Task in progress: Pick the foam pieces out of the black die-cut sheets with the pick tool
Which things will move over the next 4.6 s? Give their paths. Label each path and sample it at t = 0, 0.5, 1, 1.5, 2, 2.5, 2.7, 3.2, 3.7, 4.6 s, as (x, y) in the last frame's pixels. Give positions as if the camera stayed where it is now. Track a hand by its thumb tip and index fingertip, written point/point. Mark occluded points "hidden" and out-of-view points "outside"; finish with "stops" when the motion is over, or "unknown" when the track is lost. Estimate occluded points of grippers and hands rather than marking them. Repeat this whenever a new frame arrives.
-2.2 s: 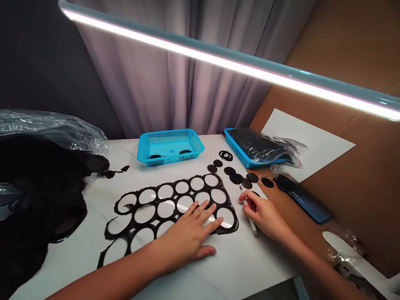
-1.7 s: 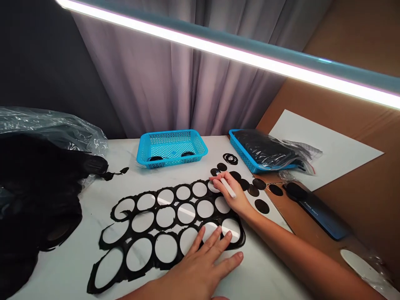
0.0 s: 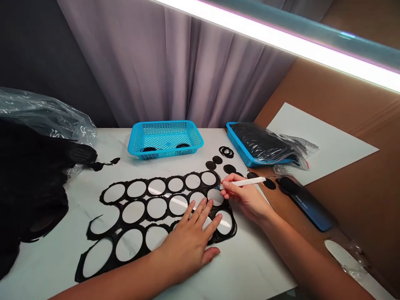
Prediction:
white pick tool: (245, 182) (243, 185) (240, 195) (239, 197) (256, 168) (259, 224) (256, 233) (258, 243) (290, 189) (237, 239)
bunch of thin black foam rings: hidden hidden hidden hidden hidden (225, 221) (224, 222) (224, 224) (268, 181) (210, 231)
left hand: (217, 250)/(221, 215) (233, 268)/(231, 227) (225, 250)/(219, 219) (224, 250)/(219, 220) (219, 250)/(220, 220) (212, 270)/(225, 242) (213, 269)/(225, 242) (215, 269)/(226, 241) (212, 270)/(225, 244) (191, 282)/(205, 247)
right hand: (224, 182)/(224, 184) (219, 187)/(222, 188) (222, 203)/(227, 207) (222, 204)/(228, 207) (253, 171)/(251, 174) (232, 227)/(239, 238) (232, 235)/(238, 246) (232, 238)/(237, 248) (273, 184)/(271, 187) (209, 244)/(216, 254)

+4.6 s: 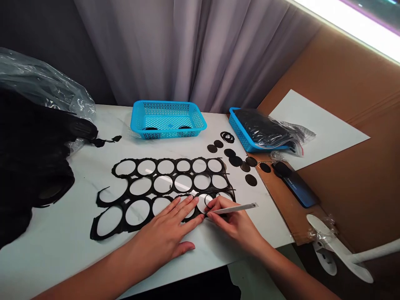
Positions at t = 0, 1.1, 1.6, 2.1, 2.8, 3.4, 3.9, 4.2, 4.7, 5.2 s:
white pick tool: (233, 209) (245, 158) (233, 155) (218, 169) (217, 179) (222, 178) (222, 185) (221, 197) (263, 150) (243, 152)
bunch of thin black foam rings: (209, 203) (217, 166) (213, 163) (196, 182) (201, 189) (217, 169) (213, 174) (218, 170) (224, 163) (231, 156)
left hand: (191, 243)/(205, 216) (193, 229)/(202, 203) (194, 215)/(200, 194) (196, 183)/(195, 184) (189, 181)/(185, 182) (194, 216)/(200, 194) (192, 217)/(199, 193) (191, 216)/(199, 195) (196, 207)/(202, 189) (210, 196)/(213, 175)
right hand: (209, 212)/(215, 220) (224, 163)/(230, 169) (216, 161)/(221, 167) (199, 179)/(206, 184) (215, 190)/(217, 194) (205, 186)/(208, 191) (205, 189)/(210, 193) (209, 180)/(207, 183) (238, 151)/(244, 158) (233, 150)/(234, 152)

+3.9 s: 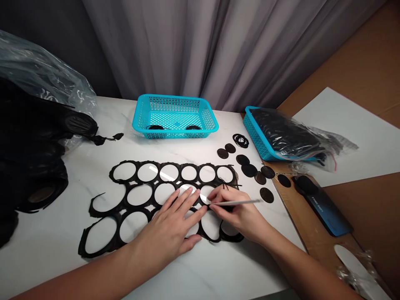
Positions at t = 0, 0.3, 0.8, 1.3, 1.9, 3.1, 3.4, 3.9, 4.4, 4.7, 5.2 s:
white pick tool: (236, 203) (234, 218) (291, 164) (263, 164) (249, 171) (309, 120) (264, 132) (231, 161) (229, 170) (231, 163) (230, 169)
bunch of thin black foam rings: (225, 187) (230, 182) (239, 174) (247, 167) hidden (275, 118) (223, 151) (200, 187) (208, 203) (200, 185) (181, 177)
left hand: (196, 234)/(207, 208) (195, 233)/(206, 210) (202, 225)/(210, 204) (218, 210)/(223, 186) (218, 211)/(223, 185) (220, 212)/(221, 186) (215, 172)/(204, 147) (212, 210)/(214, 177) (189, 170)/(183, 147) (204, 191)/(198, 156) (197, 200)/(205, 185)
right hand: (214, 205)/(219, 211) (219, 195)/(217, 198) (257, 161)/(264, 170) (250, 161)/(252, 162) (229, 177)/(231, 181) (276, 117)/(279, 126) (232, 142)/(240, 147) (211, 180)/(221, 181) (205, 196)/(213, 195) (208, 180)/(212, 180) (210, 179)/(212, 182)

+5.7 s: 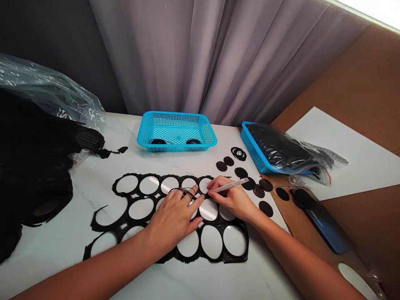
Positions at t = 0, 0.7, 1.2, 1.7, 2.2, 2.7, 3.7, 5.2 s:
white pick tool: (229, 186) (223, 202) (230, 190) (225, 198) (273, 134) (219, 171) (206, 196) (217, 185)
bunch of thin black foam rings: (186, 194) (186, 194) (186, 194) (187, 194) (187, 194) (174, 192) (172, 195) (165, 209)
left hand: (198, 217)/(205, 197) (196, 217)/(203, 198) (196, 216)/(204, 196) (197, 217)/(204, 197) (197, 217)/(203, 198) (182, 215)/(187, 196) (181, 217)/(186, 197) (172, 234)/(178, 218)
right hand: (211, 191)/(214, 197) (210, 196)/(206, 198) (211, 193)/(214, 198) (209, 198)/(209, 201) (265, 132)/(265, 135) (199, 179)/(205, 181) (192, 196)/(191, 198) (196, 195)/(200, 198)

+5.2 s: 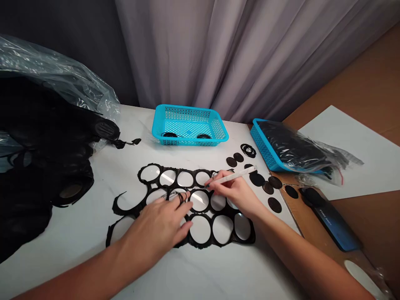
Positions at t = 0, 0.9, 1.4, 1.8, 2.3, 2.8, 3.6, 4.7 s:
white pick tool: (231, 177) (217, 222) (260, 155) (230, 216) (230, 240) (229, 275) (239, 207) (253, 195)
bunch of thin black foam rings: (179, 197) (180, 211) (178, 210) (179, 244) (181, 248) (182, 248) (196, 228) (149, 235)
small bunch of thin black foam rings: hidden hidden hidden (204, 212) (204, 220) (200, 230) (212, 223) (219, 192)
left hand: (186, 220)/(192, 206) (184, 235)/(195, 215) (183, 233)/(193, 214) (183, 273)/(196, 249) (187, 273)/(197, 250) (186, 272)/(195, 249) (207, 261)/(211, 233) (167, 235)/(171, 228)
right hand: (210, 185)/(213, 188) (201, 216)/(202, 222) (238, 154)/(240, 159) (207, 227)/(211, 231) (206, 244)/(213, 252) (215, 237)/(209, 244) (224, 223)/(228, 223) (238, 195)/(239, 194)

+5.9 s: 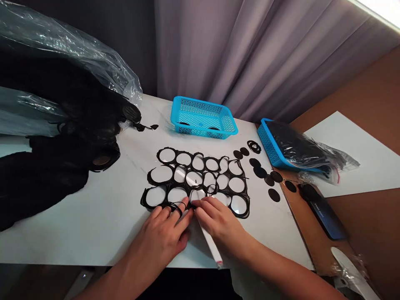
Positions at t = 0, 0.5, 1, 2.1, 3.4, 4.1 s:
white pick tool: (209, 239) (255, 156) (262, 170) (202, 203) (246, 156) (216, 173)
bunch of thin black foam rings: (177, 210) (177, 209) (163, 210) (155, 213) (156, 181) (177, 189)
small bunch of thin black foam rings: (211, 191) (242, 153) (229, 175) (180, 198) (220, 159) (210, 166)
left hand: (183, 223)/(192, 211) (182, 223)/(193, 210) (173, 223)/(185, 212) (163, 228)/(175, 214) (175, 200)/(174, 177) (185, 202)/(190, 188)
right hand: (201, 213)/(197, 220) (242, 153)/(244, 158) (235, 174)/(240, 180) (182, 210)/(185, 213) (228, 154)/(231, 155) (197, 183)/(200, 186)

